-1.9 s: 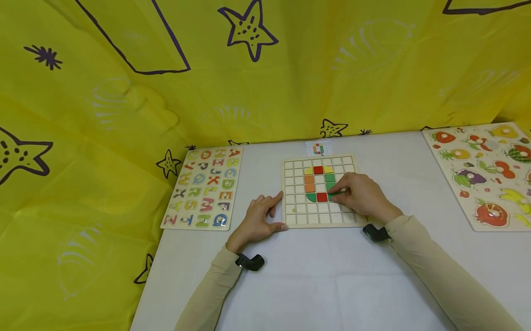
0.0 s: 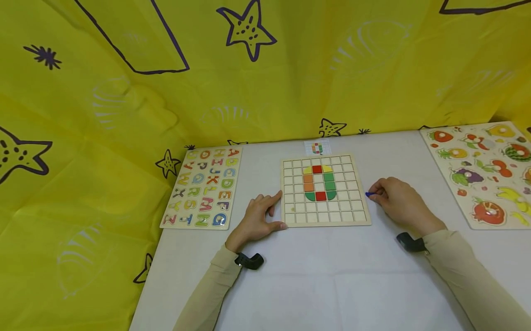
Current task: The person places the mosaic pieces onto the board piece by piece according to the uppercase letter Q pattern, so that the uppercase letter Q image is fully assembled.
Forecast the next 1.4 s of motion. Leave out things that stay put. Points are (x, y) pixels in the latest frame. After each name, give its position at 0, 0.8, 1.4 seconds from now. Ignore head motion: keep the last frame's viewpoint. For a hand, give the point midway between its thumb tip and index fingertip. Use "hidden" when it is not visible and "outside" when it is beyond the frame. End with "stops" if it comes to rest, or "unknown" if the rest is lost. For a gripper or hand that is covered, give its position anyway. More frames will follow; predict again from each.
small blue mosaic piece: (368, 194) (334, 207) (332, 206)
right hand: (375, 196) (340, 211) (339, 211)

